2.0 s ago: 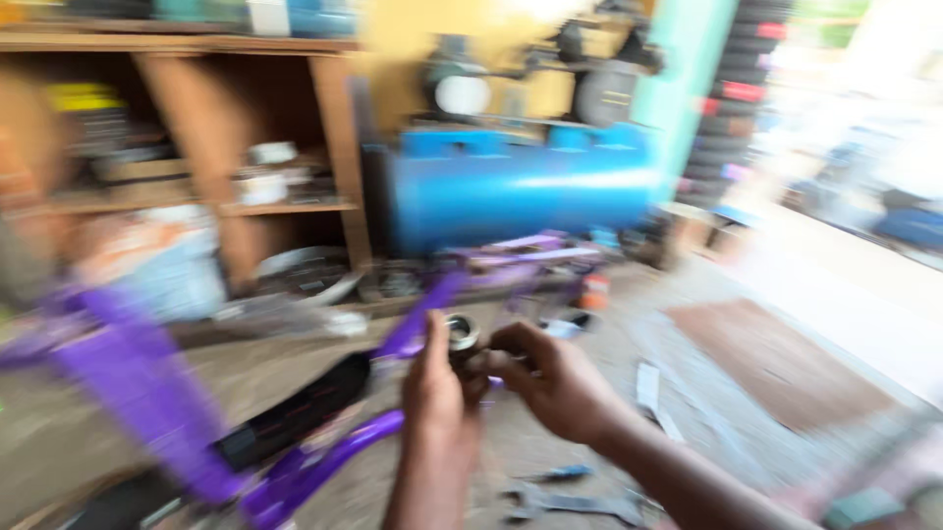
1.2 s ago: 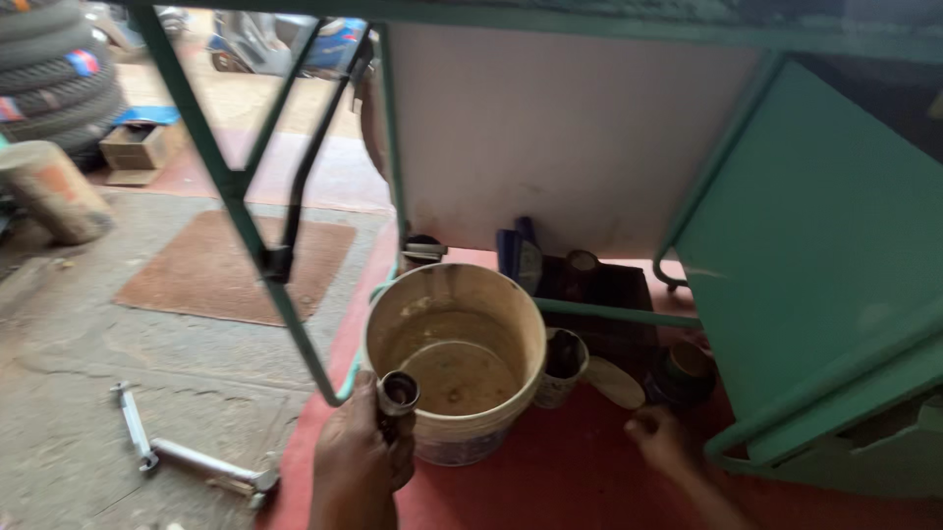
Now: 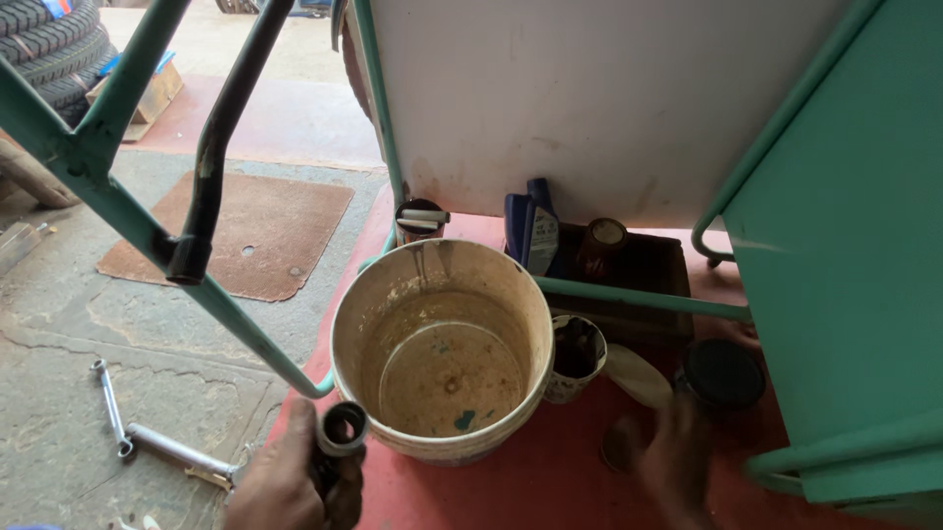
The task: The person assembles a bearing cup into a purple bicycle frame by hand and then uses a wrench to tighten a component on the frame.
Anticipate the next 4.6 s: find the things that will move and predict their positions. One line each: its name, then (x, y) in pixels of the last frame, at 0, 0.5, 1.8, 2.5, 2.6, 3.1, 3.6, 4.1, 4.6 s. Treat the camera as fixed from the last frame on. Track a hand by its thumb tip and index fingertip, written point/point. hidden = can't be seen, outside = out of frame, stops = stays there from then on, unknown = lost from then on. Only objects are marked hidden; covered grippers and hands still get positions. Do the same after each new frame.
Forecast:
metal bearing cup: (342, 427) (327, 320) (302, 378) (275, 388) (273, 389) outside outside outside outside
dark round grease jar: (718, 387) (712, 317) (367, 413) (396, 415) (390, 420) hidden hidden hidden hidden
black jar lid: (723, 371) (716, 305) (447, 415) hidden hidden hidden hidden hidden hidden
left hand: (297, 400)/(338, 400) (286, 308)/(330, 330) (272, 348)/(294, 387) (244, 368)/(269, 396) (242, 370)/(268, 398) outside outside outside outside
right hand: (622, 423)/(657, 396) (695, 353)/(705, 330) (488, 422)/(484, 385) (395, 402)/(419, 403) (389, 409)/(413, 411) outside unknown

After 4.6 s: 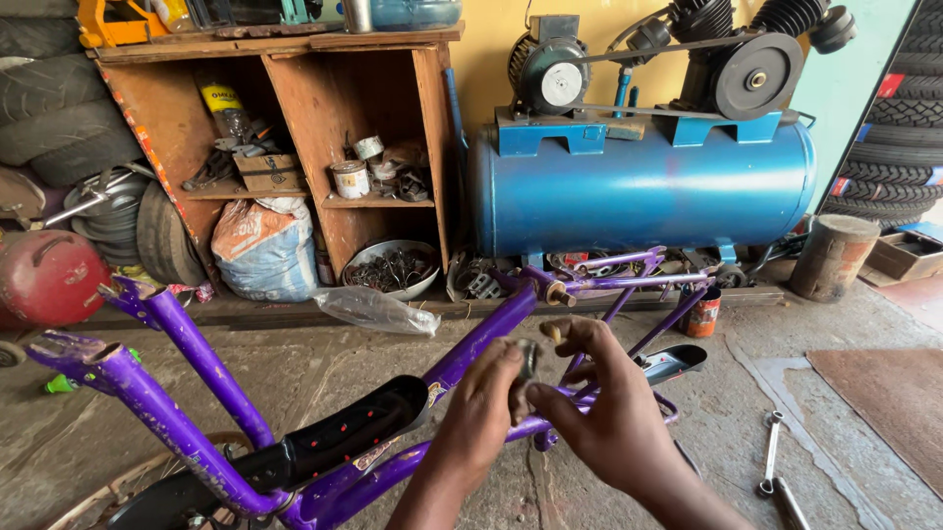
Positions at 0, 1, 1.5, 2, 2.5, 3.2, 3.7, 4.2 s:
metal bearing cup: (526, 361) (532, 343) (515, 349) (493, 362) (486, 355) (533, 346) (506, 357) (494, 365)
handful of steel ball bearings: hidden hidden hidden hidden hidden (428, 410) (437, 415) (478, 407)
left hand: (509, 344)/(537, 366) (518, 331)/(533, 364) (487, 324)/(521, 367) (473, 328)/(495, 377) (460, 338)/(487, 377) (419, 366)/(421, 338) (419, 357)/(435, 339) (415, 375)/(488, 355)
right hand: (540, 397)/(562, 333) (550, 378)/(556, 331) (549, 386)/(524, 340) (549, 387)/(510, 365) (517, 398)/(513, 351) (540, 368)/(544, 333) (511, 383)/(514, 335) (500, 385)/(495, 347)

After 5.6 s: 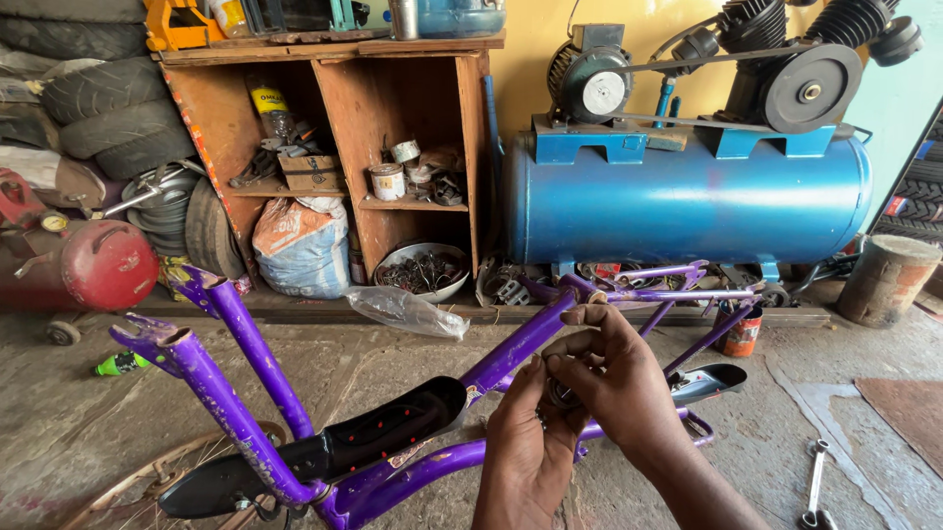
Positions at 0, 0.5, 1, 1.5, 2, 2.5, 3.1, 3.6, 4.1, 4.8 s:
metal bearing cup: (561, 390) (560, 388) (551, 391) (562, 371) (524, 394) (526, 385) (548, 355) (546, 358) (553, 382) (523, 387)
handful of steel ball bearings: (542, 421) (534, 416) (529, 419) (517, 411) (520, 413) (522, 415) (536, 425) (535, 424) (514, 415) (515, 418)
left hand: (535, 360)/(556, 358) (528, 363)/(548, 377) (516, 368)/(531, 369) (464, 371)/(517, 344) (458, 382)/(526, 348) (457, 371)/(524, 340) (522, 359)/(542, 356) (520, 359)/(540, 355) (460, 367)/(509, 335) (430, 384)/(516, 345)
right hand: (555, 362)/(560, 329) (634, 310)/(626, 306) (568, 388)/(558, 326) (562, 392)/(559, 337) (535, 403)/(526, 345) (533, 410)/(528, 383) (554, 380)/(555, 358) (550, 388)/(546, 360) (551, 408)/(552, 366) (543, 403)/(542, 375)

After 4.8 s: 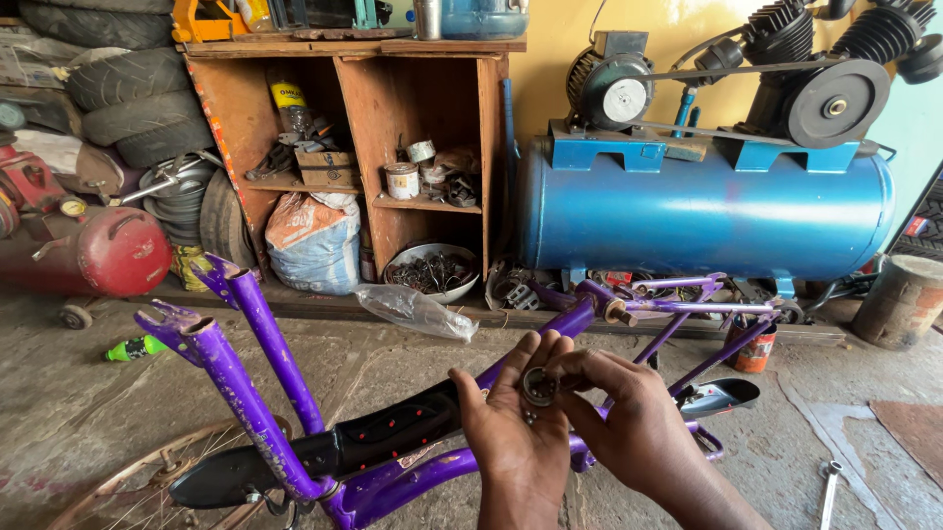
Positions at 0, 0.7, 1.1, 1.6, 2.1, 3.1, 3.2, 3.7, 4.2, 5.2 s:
metal bearing cup: (539, 386) (549, 382) (533, 412) (550, 382) (560, 355) (563, 358) (564, 360) (569, 349) (559, 357) outside
handful of steel ball bearings: (529, 417) (530, 418) (538, 404) (549, 385) (560, 356) (563, 359) (564, 361) (569, 350) hidden hidden
left hand: (445, 380)/(532, 343) (439, 373)/(527, 329) (443, 375)/(530, 337) (479, 358)/(541, 342) (533, 351)/(554, 352) (536, 351)/(559, 357) (536, 352)/(554, 359) (548, 353)/(557, 353) (537, 355)/(546, 353) outside
right hand: (559, 403)/(558, 374) (548, 409)/(555, 378) (542, 431)/(534, 386) (558, 409)/(564, 382) (572, 381)/(573, 357) (575, 397)/(570, 366) (572, 390)/(580, 374) (572, 379)/(568, 356) (562, 389)/(583, 325) outside

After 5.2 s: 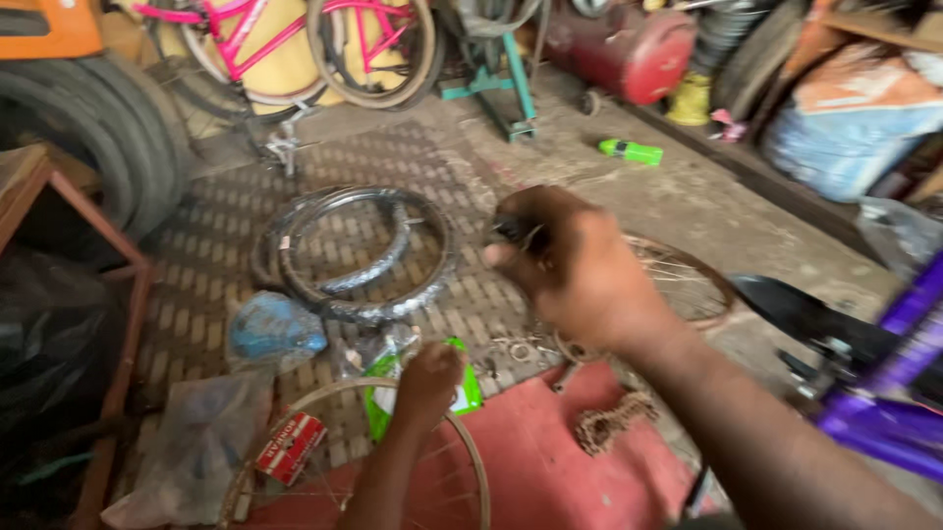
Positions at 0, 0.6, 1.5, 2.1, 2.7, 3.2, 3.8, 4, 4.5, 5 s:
metal bearing cup: (514, 234) (490, 271) (587, 221) (639, 249) (755, 291) outside outside outside outside outside
left hand: (462, 361)/(461, 364) (480, 398)/(482, 399) (521, 393)/(500, 381) (534, 347)/(534, 351) (650, 281)/(647, 297) outside outside outside outside outside
right hand: (488, 255)/(507, 213) (481, 286)/(494, 252) (576, 233)/(599, 209) (629, 264)/(652, 235) (736, 314)/(728, 279) outside outside outside outside outside

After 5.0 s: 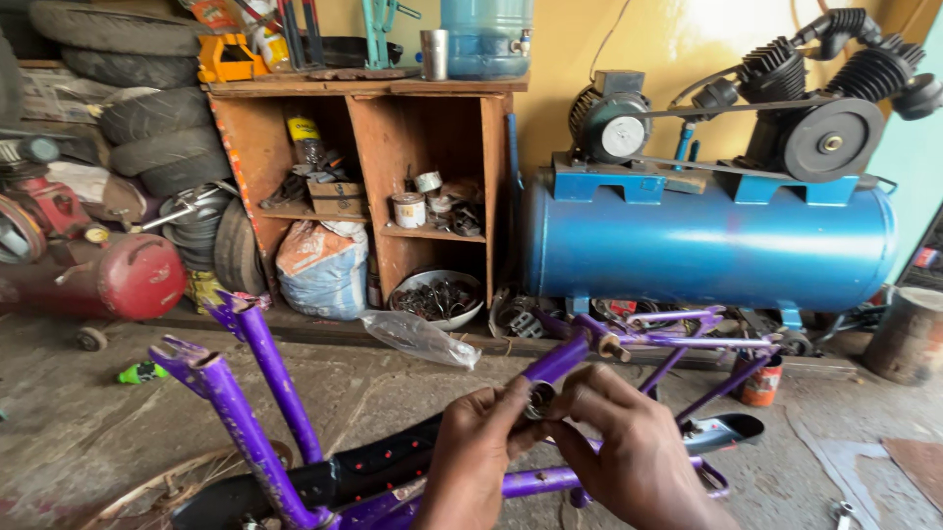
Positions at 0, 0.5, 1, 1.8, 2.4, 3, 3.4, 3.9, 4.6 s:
metal bearing cup: (539, 399) (527, 314) (533, 294) (543, 313) (553, 318) (559, 318) stops
left hand: (519, 382)/(532, 402) (533, 295)/(529, 310) (525, 283)/(531, 295) (534, 293)/(539, 307) (547, 298)/(547, 310) (559, 304)/(555, 315) (552, 308)/(554, 314) (563, 304)/(559, 312) (560, 305)/(558, 314)
right hand: (556, 434)/(555, 416) (655, 359)/(662, 357) (621, 344)/(636, 350) (600, 346)/(616, 352) (608, 357)/(621, 365) stops

